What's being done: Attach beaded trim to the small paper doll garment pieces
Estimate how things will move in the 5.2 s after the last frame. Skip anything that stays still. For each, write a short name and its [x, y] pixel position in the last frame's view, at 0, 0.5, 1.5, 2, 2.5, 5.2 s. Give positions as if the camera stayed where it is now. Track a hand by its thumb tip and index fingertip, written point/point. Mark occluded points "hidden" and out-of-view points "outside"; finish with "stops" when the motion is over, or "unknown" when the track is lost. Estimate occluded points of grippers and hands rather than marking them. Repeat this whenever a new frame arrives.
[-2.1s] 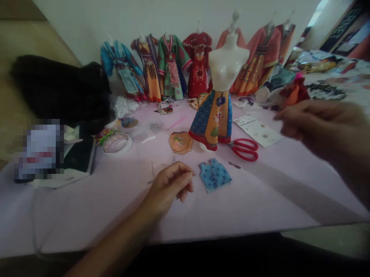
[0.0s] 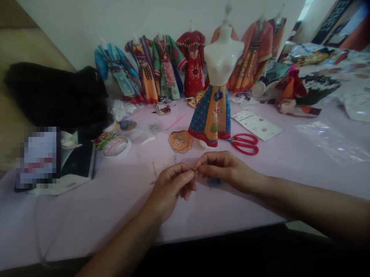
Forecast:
tiny gold beaded trim: [195, 169] [194, 169] [229, 155] [259, 155] hidden hidden
left hand: [198, 173]/[194, 180] [194, 173]/[191, 180] [194, 173]/[192, 181] [194, 175]/[192, 181] [191, 172]/[190, 179] [128, 150]/[124, 147]
right hand: [197, 171]/[197, 173] [197, 173]/[195, 173] [231, 156]/[233, 156] [262, 155]/[263, 158] [265, 157]/[266, 160] unknown

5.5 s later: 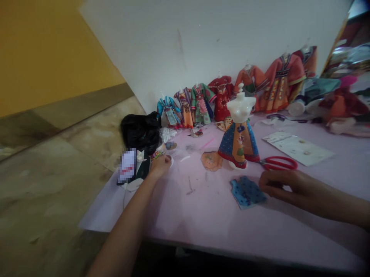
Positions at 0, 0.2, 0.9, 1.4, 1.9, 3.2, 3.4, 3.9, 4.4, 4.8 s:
red-handled scissors: [276, 163] [276, 163] [276, 163] [276, 163] hidden [353, 189] [305, 195] [266, 201] [271, 197] [271, 202]
small white tape strip: hidden hidden hidden [170, 168] [221, 180] [237, 185] [235, 185] [228, 183] [226, 179] [227, 178]
left hand: [173, 162]/[170, 159] [173, 162]/[170, 159] [174, 159]/[171, 158] [174, 157]/[172, 160] [220, 179]/[214, 184] [236, 185]/[231, 192] [235, 183]/[230, 189] [227, 179]/[225, 186] [225, 177]/[222, 184] [226, 177]/[225, 181]

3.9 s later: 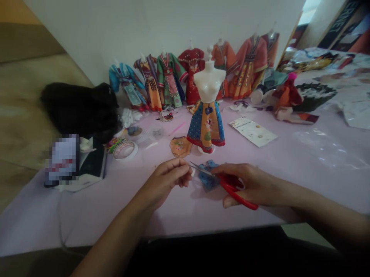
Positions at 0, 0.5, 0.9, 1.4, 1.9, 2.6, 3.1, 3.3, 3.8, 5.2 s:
red-handled scissors: [227, 183] [231, 179] [229, 184] [230, 184] [230, 184] [227, 184] [229, 189] [228, 192] [265, 159] [246, 143]
small white tape strip: [193, 172] [190, 168] [193, 167] [193, 169] [194, 168] [191, 169] [194, 173] [194, 168] [193, 167] [218, 161]
left hand: [192, 168]/[190, 175] [190, 166]/[187, 174] [191, 166]/[190, 170] [191, 171]/[189, 174] [192, 170]/[189, 174] [191, 176]/[187, 175] [194, 172]/[189, 166] [197, 176]/[191, 167] [194, 169]/[189, 164] [209, 172]/[203, 163]
right hand: [221, 206]/[210, 180] [225, 203]/[211, 174] [223, 203]/[209, 179] [223, 201]/[210, 185] [223, 199]/[211, 186] [222, 186]/[209, 173] [225, 187]/[212, 174] [224, 188]/[212, 176] [260, 161]/[255, 153] [220, 168]/[221, 166]

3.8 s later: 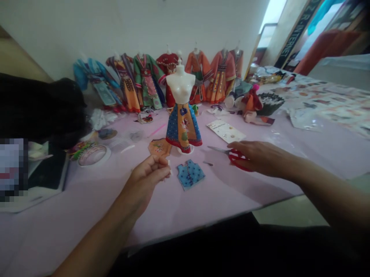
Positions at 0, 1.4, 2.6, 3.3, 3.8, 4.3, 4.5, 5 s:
red-handled scissors: [236, 156] [221, 143] stops
small blue paper doll vest: [190, 174] [190, 174] [190, 175] [189, 179] [190, 180] [193, 182] stops
small white tape strip: [170, 168] [194, 160] [194, 170] [195, 173] [196, 173] [196, 178] [197, 178] [196, 182]
left hand: [170, 170]/[166, 165] [185, 172]/[179, 164] [188, 171]/[184, 157] [189, 179]/[184, 159] [191, 176]/[186, 162] [196, 179]/[189, 162] [196, 181]/[191, 163] [195, 179]/[192, 164]
right hand: [232, 159]/[228, 152] [195, 166]/[197, 165] [198, 174]/[199, 174] [200, 176]/[201, 175] [200, 176]/[202, 177] [201, 179]/[203, 180] [201, 179]/[203, 181] [200, 181]/[203, 184]

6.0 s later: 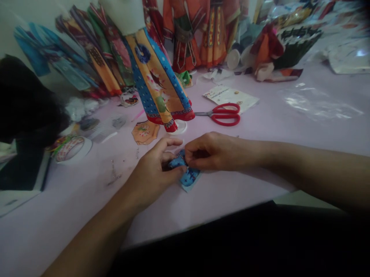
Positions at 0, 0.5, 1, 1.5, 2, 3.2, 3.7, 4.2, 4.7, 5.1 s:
small blue paper doll vest: [186, 170] [184, 169] [185, 170] [184, 170] [184, 171] [185, 171] [185, 162] [184, 156] stops
left hand: [189, 168]/[183, 145] [186, 166]/[182, 143] [186, 164]/[182, 144] [186, 163]/[181, 144] [187, 163]/[182, 144] [189, 167]/[184, 144] [185, 162]/[180, 138] [185, 155]/[175, 136] stops
right hand: [194, 165]/[195, 169] [192, 164]/[192, 170] [192, 163]/[195, 168] [193, 164]/[196, 169] [192, 167]/[196, 169] [196, 166]/[197, 169] [182, 145]/[188, 146] [187, 149]/[183, 137] [183, 160]/[176, 138] [187, 159]/[177, 137]

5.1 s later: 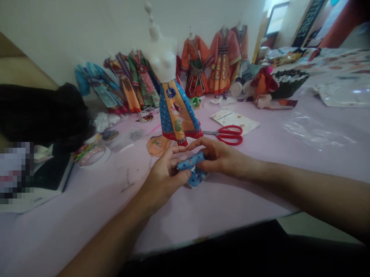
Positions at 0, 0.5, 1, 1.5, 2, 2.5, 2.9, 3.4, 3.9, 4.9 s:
right hand: [197, 172]/[189, 152] [194, 175]/[188, 158] [193, 173]/[188, 157] [194, 173]/[187, 158] [196, 172]/[188, 158] [195, 172]/[188, 159] [194, 173]/[188, 161] [194, 171]/[188, 159] [193, 173]/[187, 162] [195, 168]/[188, 157]

